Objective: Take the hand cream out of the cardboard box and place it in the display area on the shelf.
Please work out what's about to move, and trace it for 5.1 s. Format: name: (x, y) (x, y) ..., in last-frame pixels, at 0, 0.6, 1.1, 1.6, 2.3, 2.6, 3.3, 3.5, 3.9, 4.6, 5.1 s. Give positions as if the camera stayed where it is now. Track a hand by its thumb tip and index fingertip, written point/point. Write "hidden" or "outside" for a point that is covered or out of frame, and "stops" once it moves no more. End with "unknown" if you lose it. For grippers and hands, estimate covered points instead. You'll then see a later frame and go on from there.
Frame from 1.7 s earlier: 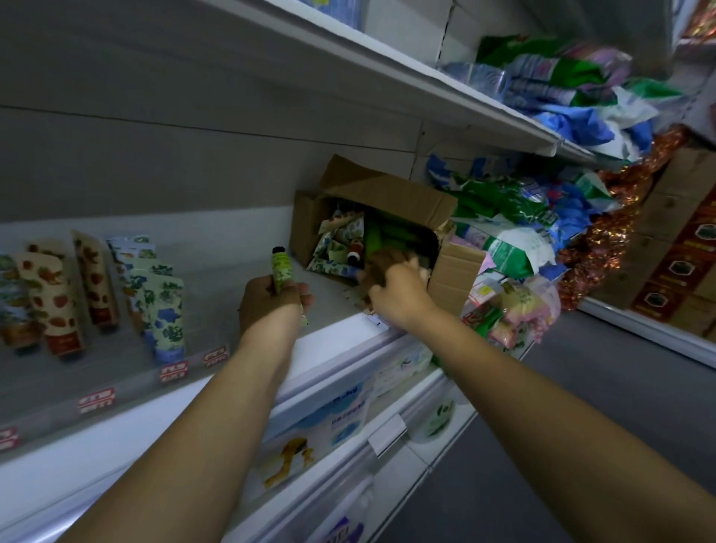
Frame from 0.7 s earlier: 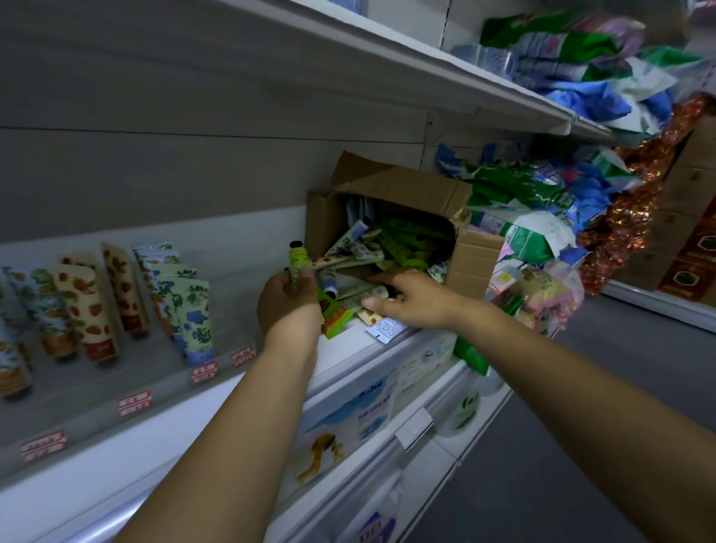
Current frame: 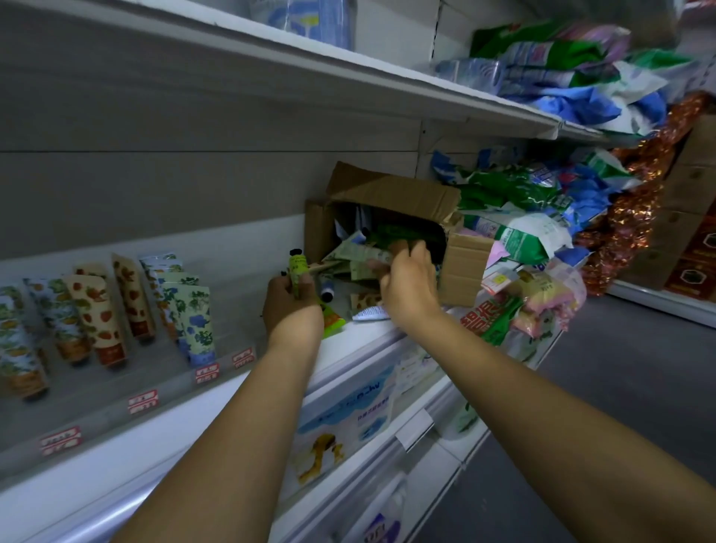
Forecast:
light green fruit-print hand cream tube: (299, 272) (361, 260) outside outside outside outside hidden hidden hidden hidden hidden
light green fruit-print hand cream tube: (364, 257) (441, 312) (306, 495) outside outside outside hidden hidden hidden hidden hidden
blue flower-print hand cream tube: (356, 246) (463, 300) (328, 519) (196, 523) outside outside outside outside outside outside outside
left hand: (300, 269)/(296, 280) (375, 265)/(362, 252) outside/(284, 521) outside outside outside unknown
right hand: (389, 272)/(396, 257) (474, 309)/(428, 308) (336, 480)/(269, 489) (245, 504)/outside outside outside outside outside outside outside outside

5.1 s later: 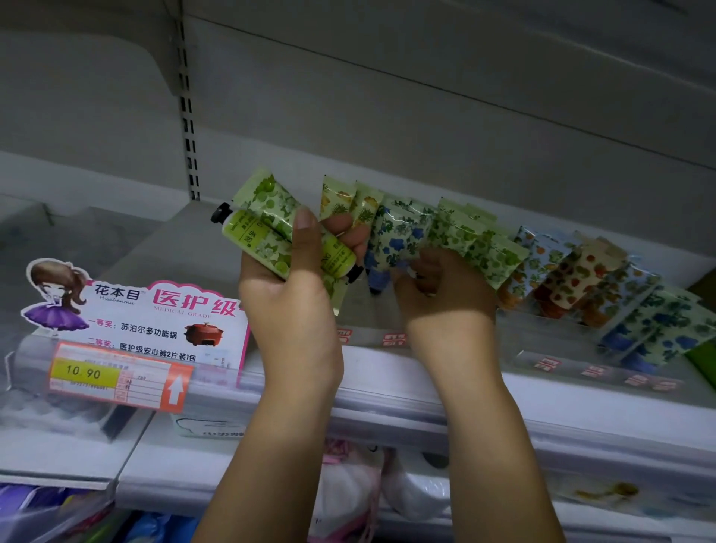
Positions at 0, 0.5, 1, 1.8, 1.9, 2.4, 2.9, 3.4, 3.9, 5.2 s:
light green fruit-print hand cream tube: (266, 247) (361, 309) (463, 407) (498, 348) (482, 341) (370, 266) (347, 231) (350, 231) (354, 233) (388, 239)
light green fruit-print hand cream tube: (296, 224) (405, 299) (549, 394) (633, 412) (627, 408) (579, 325) (480, 268) (456, 266) (455, 265) (463, 273)
left hand: (305, 211)/(296, 205) (426, 295)/(424, 280) (492, 362)/(515, 379) (519, 394)/(480, 368) (507, 390)/(461, 358) (397, 287)/(391, 279) (367, 247)/(370, 241) (369, 252)/(374, 246) (369, 253)/(373, 246) (402, 262)/(400, 256)
right hand: (400, 270)/(409, 257) (469, 363)/(452, 344) (552, 441)/(536, 424) (591, 433)/(580, 412) (590, 427)/(576, 411) (534, 343)/(554, 341) (462, 287)/(479, 290) (450, 291)/(457, 295) (445, 287)/(459, 289) (500, 232)/(487, 235)

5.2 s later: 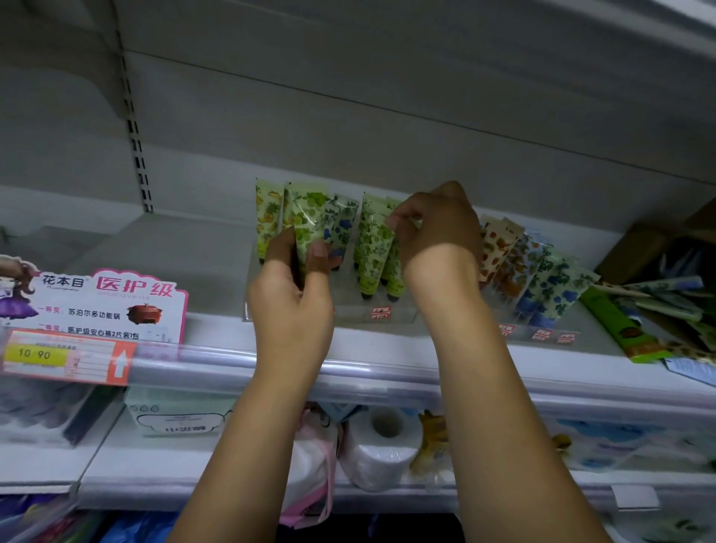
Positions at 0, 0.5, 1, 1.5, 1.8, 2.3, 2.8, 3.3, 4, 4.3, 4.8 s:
light green fruit-print hand cream tube: (307, 224) (339, 226) (402, 255) (391, 270) stops
large bright green tube with orange band: (621, 325) (621, 325) (621, 325) (621, 325) (621, 325) (621, 325) (621, 325) (621, 325) (615, 318) (612, 307) (622, 310)
pale blue orange-print hand cream tube: (694, 369) (694, 369) (694, 369) (694, 369) (694, 369) (694, 369) (694, 369) (694, 369) (694, 369) (671, 368) (684, 351)
left hand: (314, 240)/(317, 237) (340, 249)/(331, 238) (355, 254)/(357, 235) (341, 248)/(351, 259) (335, 247)/(348, 264) (336, 244)/(343, 255) (527, 281)/(524, 293) (707, 304)/(693, 324) (656, 324)/(627, 329) (615, 320)/(598, 306) (599, 321)/(609, 311)
right hand: (406, 215)/(398, 218) (415, 202)/(411, 205) (420, 241)/(418, 259) (395, 259)/(402, 280) (385, 268)/(390, 281) (382, 281)/(391, 284) (606, 298)/(602, 297) outside outside/(715, 347) (704, 348)/(680, 358) (653, 358)/(676, 356)

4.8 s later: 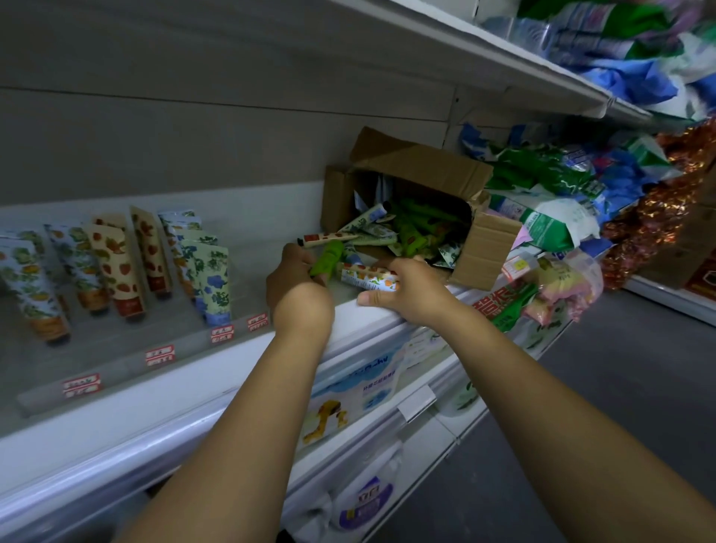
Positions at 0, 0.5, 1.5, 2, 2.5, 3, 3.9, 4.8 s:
large bright green tube with orange band: (327, 260) (334, 242) (136, 505) outside outside outside outside outside
cream strawberry-print hand cream tube: (371, 271) (394, 228) outside outside outside outside outside (94, 323)
pale blue orange-print hand cream tube: (369, 281) (411, 237) (267, 476) outside outside outside outside outside
left hand: (307, 280)/(311, 267) (318, 263)/(321, 255) (46, 415)/(80, 418) outside outside outside outside outside
right hand: (355, 297)/(378, 283) (392, 233)/(401, 261) (263, 378)/(203, 396) outside outside (144, 499)/(117, 508) outside (154, 283)/(162, 282)

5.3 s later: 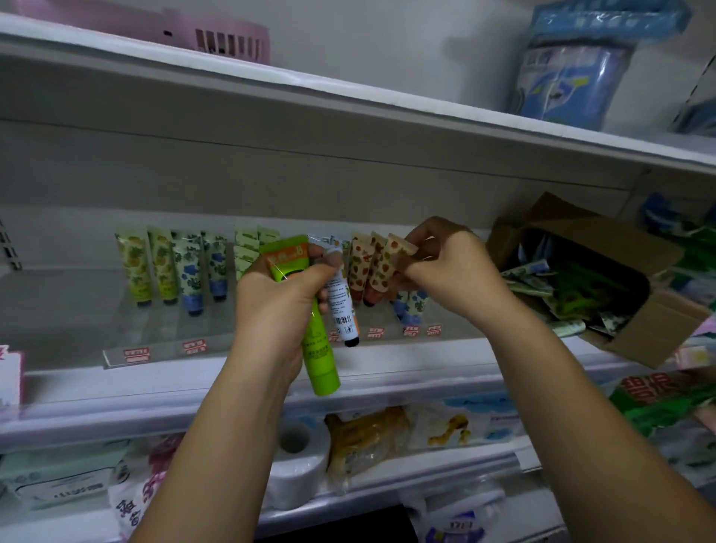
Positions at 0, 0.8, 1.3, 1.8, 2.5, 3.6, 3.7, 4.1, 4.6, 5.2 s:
large bright green tube with orange band: (308, 317) (302, 293) (309, 293) (311, 298) (316, 320) (305, 345) (301, 345) (273, 317) (246, 309) (240, 306)
pale blue orange-print hand cream tube: (340, 298) (334, 276) (339, 278) (342, 282) (359, 300) (375, 278) (370, 274) (363, 259) (342, 269) (341, 270)
left hand: (337, 261)/(324, 255) (329, 236)/(315, 237) (334, 239)/(320, 238) (335, 245)/(322, 244) (346, 258)/(330, 259) (362, 298)/(348, 298) (355, 296)/(344, 298) (284, 245)/(270, 259) (251, 236)/(239, 259) (241, 232)/(229, 254)
right hand: (398, 261)/(403, 254) (388, 232)/(390, 239) (393, 240)/(392, 242) (380, 243)/(372, 243) (362, 290)/(360, 280) (389, 249)/(393, 270) (387, 255)/(388, 269) (376, 230)/(380, 239) (346, 241)/(352, 252) (348, 241)/(350, 249)

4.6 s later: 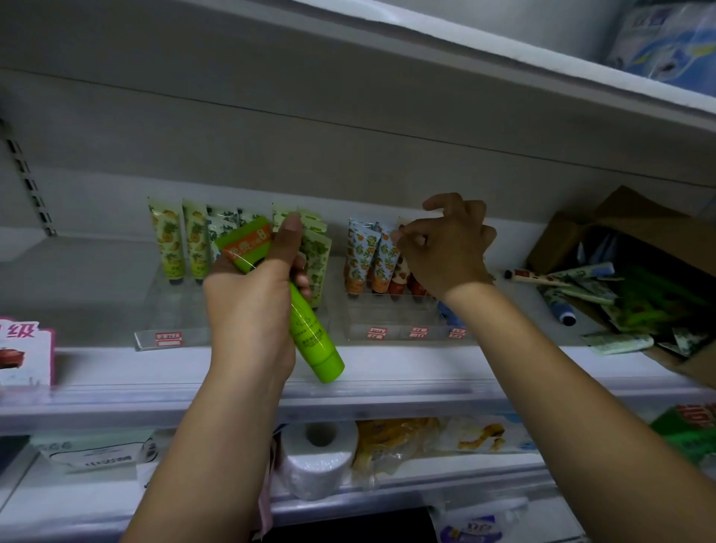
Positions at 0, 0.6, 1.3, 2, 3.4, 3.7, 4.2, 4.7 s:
large bright green tube with orange band: (289, 302) (281, 298) (280, 303) (353, 349) (503, 238) (500, 238) (496, 248) (493, 246)
cream strawberry-print hand cream tube: (535, 278) (535, 278) (535, 278) (535, 278) (535, 278) (535, 278) (535, 278) (518, 275)
left hand: (297, 219)/(284, 245) (287, 215)/(273, 239) (284, 214)/(278, 238) (319, 228)/(349, 248) (491, 297)/(436, 293) (490, 297)/(437, 292) stops
right hand: (394, 230)/(398, 241) (396, 229)/(397, 238) (398, 221)/(395, 225) (345, 348)/(339, 340) (462, 251)/(463, 248) (460, 252)/(461, 245) (457, 262)/(458, 256) (534, 257)/(525, 264)

